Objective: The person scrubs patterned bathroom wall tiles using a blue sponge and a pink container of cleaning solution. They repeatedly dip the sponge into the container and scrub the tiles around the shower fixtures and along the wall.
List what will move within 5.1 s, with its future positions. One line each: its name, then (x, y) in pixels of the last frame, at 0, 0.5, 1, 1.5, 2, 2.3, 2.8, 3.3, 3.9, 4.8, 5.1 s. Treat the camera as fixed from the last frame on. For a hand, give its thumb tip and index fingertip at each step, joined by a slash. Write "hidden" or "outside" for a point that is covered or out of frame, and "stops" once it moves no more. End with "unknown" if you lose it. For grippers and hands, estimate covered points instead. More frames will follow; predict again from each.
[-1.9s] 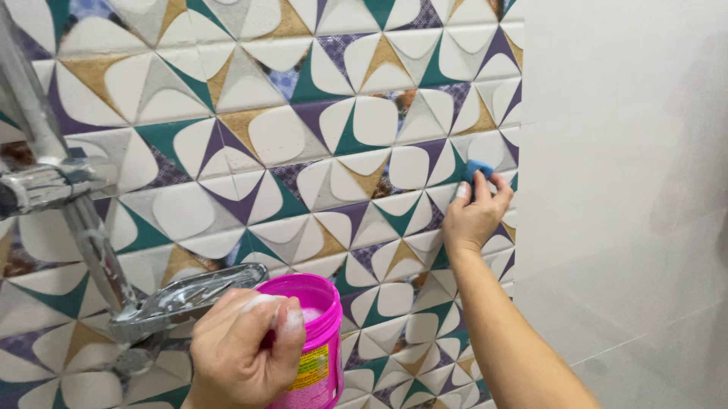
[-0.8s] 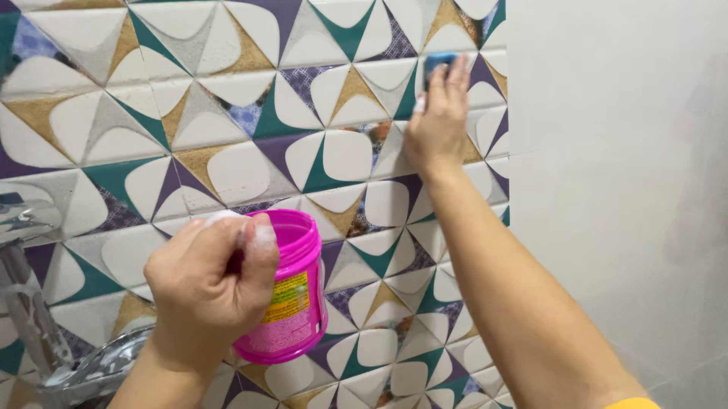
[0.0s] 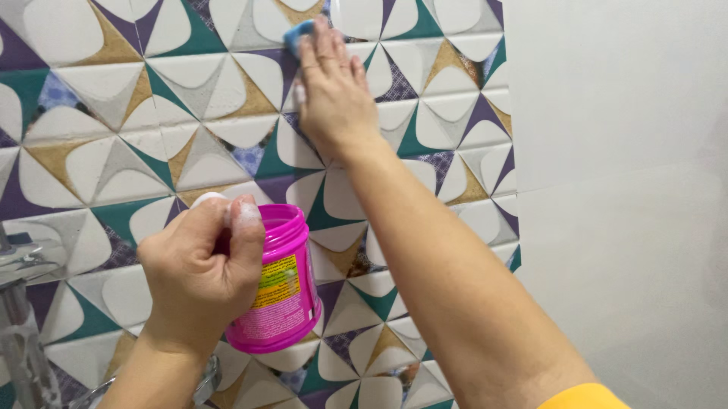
blue and green sponge: (303, 39) (483, 67) (481, 54) (469, 63) (461, 102) (456, 68) (461, 171) (490, 307) (455, 237) (442, 237) (431, 251)
pink plastic container: (270, 278) (275, 276) (288, 292) (298, 293) (300, 300) (306, 304) (313, 320) (333, 366) (336, 384) (350, 400) (357, 399)
left hand: (249, 202)/(244, 223) (247, 200)/(240, 226) (265, 219)/(260, 235) (276, 222)/(272, 239) (277, 227)/(275, 248) (286, 233)/(284, 250) (290, 252)/(289, 262) (317, 304)/(313, 312) (323, 320)/(320, 337) (337, 338)/(332, 354) (342, 339)/(336, 360)
right hand: (302, 82)/(307, 33) (446, 98)/(488, 68) (445, 88)/(486, 55) (432, 91)/(473, 57) (428, 128)/(466, 96) (428, 106)/(461, 67) (430, 209)/(464, 173) (485, 334)/(490, 306) (453, 266)/(456, 234) (458, 260)/(448, 235) (442, 279)/(435, 249)

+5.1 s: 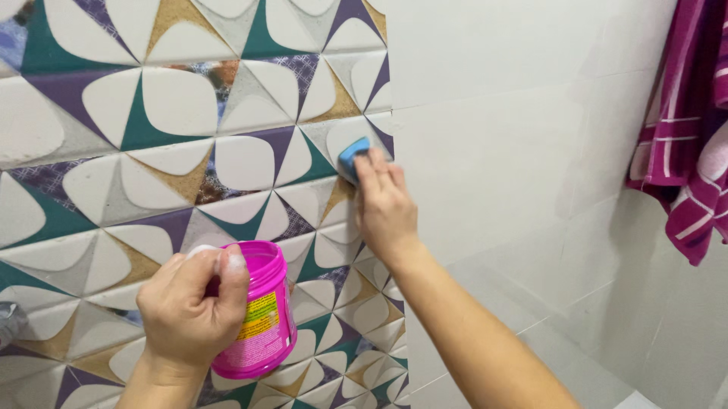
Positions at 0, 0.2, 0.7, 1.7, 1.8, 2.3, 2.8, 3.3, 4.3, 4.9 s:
blue and green sponge: (355, 158) (310, 221) (395, 237) (384, 277) (364, 274) (235, 320) (265, 356) (250, 389) (236, 394) (239, 322)
pink plastic container: (251, 310) (257, 310) (264, 323) (227, 351) (229, 357) (255, 391) outside outside outside outside
left hand: (235, 250)/(228, 272) (239, 251)/(232, 274) (247, 272)/(244, 285) (219, 307)/(212, 319) (224, 313)/(215, 328) (248, 342)/(224, 378) (263, 387)/(257, 399) outside outside outside
right hand: (365, 189)/(359, 155) (334, 251)/(318, 222) (387, 265)/(393, 236) (380, 292)/(389, 273) (358, 287)/(368, 263) (261, 328)/(239, 289) (293, 358)/(283, 348) (274, 387)/(264, 379) (245, 375)/(242, 363) (254, 363)/(236, 341)

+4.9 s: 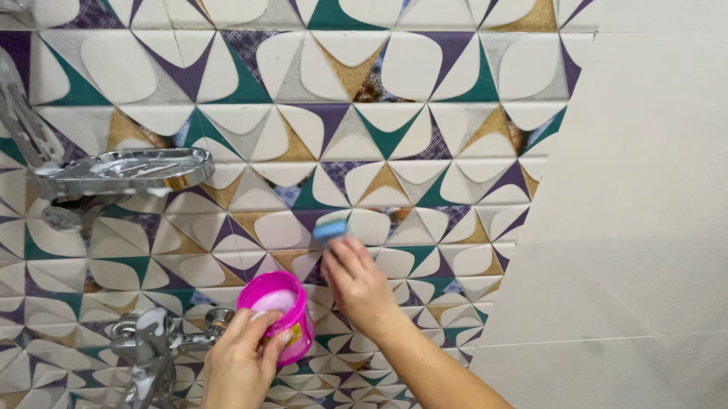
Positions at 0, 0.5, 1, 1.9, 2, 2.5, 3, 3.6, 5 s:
blue and green sponge: (331, 234) (363, 187) (257, 265) (244, 282) (282, 267) (332, 253) (330, 239) (334, 231) (347, 259)
pink plastic container: (276, 317) (266, 322) (238, 353) (205, 381) (202, 381) (194, 368) (193, 361) (220, 339) (271, 328)
left hand: (285, 334)/(276, 314) (276, 343)/(267, 323) (251, 373)/(241, 355) outside/(205, 391) outside/(198, 389) (194, 403)/(186, 383) (196, 391)/(189, 373) (232, 362)/(217, 347) (284, 348)/(267, 333)
right hand: (335, 274)/(326, 251) (359, 225)/(349, 196) (272, 295)/(256, 275) (259, 312)/(241, 292) (291, 299)/(278, 277) (318, 271)/(324, 255) (313, 257)/(324, 238) (310, 270)/(324, 234) (331, 314)/(336, 264)

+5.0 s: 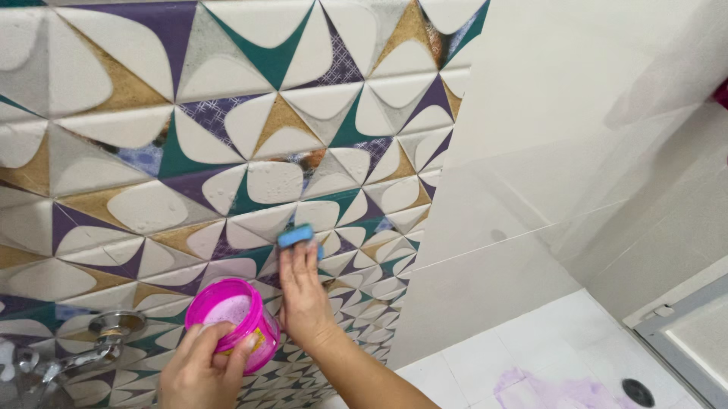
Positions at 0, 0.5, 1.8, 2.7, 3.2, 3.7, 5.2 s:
blue and green sponge: (297, 240) (393, 233) (306, 259) (359, 265) (289, 281) (355, 278) (283, 267)
pink plastic container: (233, 325) (237, 327) (234, 342) (239, 351) (238, 359) (258, 349) (235, 379)
left hand: (251, 339)/(230, 330) (255, 341)/(234, 333) (254, 355)/(233, 345) (256, 362)/(236, 353) (258, 369)/(239, 361) (278, 361)/(257, 352) (259, 388)/(235, 382)
right hand: (291, 294)/(287, 249) (359, 266)/(382, 236) (304, 276)/(302, 267) (354, 272)/(360, 264) (293, 280)/(301, 275) (364, 272)/(371, 272) (274, 287)/(267, 274)

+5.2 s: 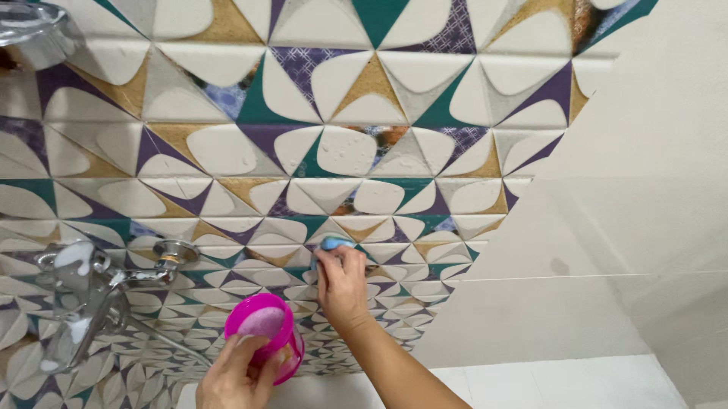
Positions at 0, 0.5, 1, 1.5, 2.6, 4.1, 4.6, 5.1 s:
blue and green sponge: (333, 247) (254, 275) (228, 284) (206, 309) (236, 275) outside outside outside
pink plastic container: (264, 337) (223, 364) (192, 387) (164, 406) (182, 361) (79, 320) (21, 273) outside
left hand: (283, 353)/(263, 339) (238, 384)/(222, 370) outside/(191, 389) outside/(165, 405) (193, 378)/(184, 362) (96, 327)/(74, 319) (38, 283)/(2, 269) (17, 275)/outside
right hand: (320, 263)/(317, 250) (262, 299)/(253, 285) (237, 316)/(226, 296) (194, 350)/(187, 326) (252, 318)/(245, 292) (53, 249)/(20, 219) (39, 197)/(20, 182) outside

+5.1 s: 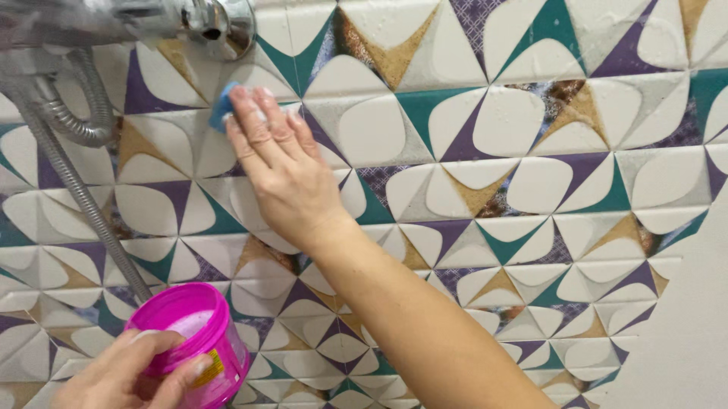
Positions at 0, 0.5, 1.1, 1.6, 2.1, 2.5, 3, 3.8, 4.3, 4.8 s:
blue and green sponge: (226, 108) (242, 248) (330, 206) (348, 236) (717, 209) (614, 128) (345, 89) outside outside (454, 141)
pink plastic container: (189, 347) (208, 350) (245, 349) (275, 327) (301, 315) (325, 311) (330, 293) (364, 289) (388, 299) (361, 307)
left hand: (203, 360)/(178, 340) (219, 361)/(201, 336) (260, 362)/(236, 332) (293, 341)/(274, 312) (322, 329)/(301, 297) (346, 326)/(321, 295) (354, 302)/(332, 269) (387, 301)/(362, 262) (411, 314)/(388, 274) (383, 319)/(359, 285)
right hand: (257, 161)/(233, 115) (268, 273)/(250, 249) (352, 240)/(335, 213) (364, 257)/(355, 242) (710, 216)/(723, 215) (590, 152)/(606, 139) (350, 128)/(341, 101) outside outside (455, 179)/(451, 151)

